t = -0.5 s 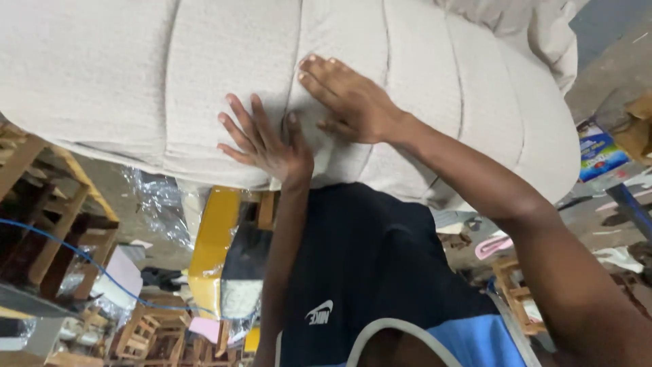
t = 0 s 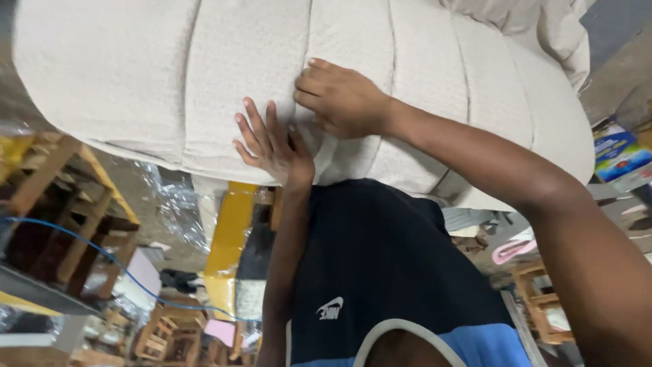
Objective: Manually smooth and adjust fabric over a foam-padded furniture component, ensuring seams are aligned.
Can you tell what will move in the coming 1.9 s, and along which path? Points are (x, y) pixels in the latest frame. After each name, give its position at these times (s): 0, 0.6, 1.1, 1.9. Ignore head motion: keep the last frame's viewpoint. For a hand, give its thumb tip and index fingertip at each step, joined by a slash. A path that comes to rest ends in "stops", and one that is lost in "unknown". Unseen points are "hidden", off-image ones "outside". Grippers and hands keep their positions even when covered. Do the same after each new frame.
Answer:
beige stitched upholstery fabric cover: (348, 94) (353, 69) (306, 133) (95, 104)
left hand: (289, 126)/(267, 105) (295, 147)/(228, 148) (73, 142)/(79, 145) outside
right hand: (314, 123)/(298, 94) (327, 160)/(299, 125) (361, 167)/(351, 133) (124, 187)/(128, 152)

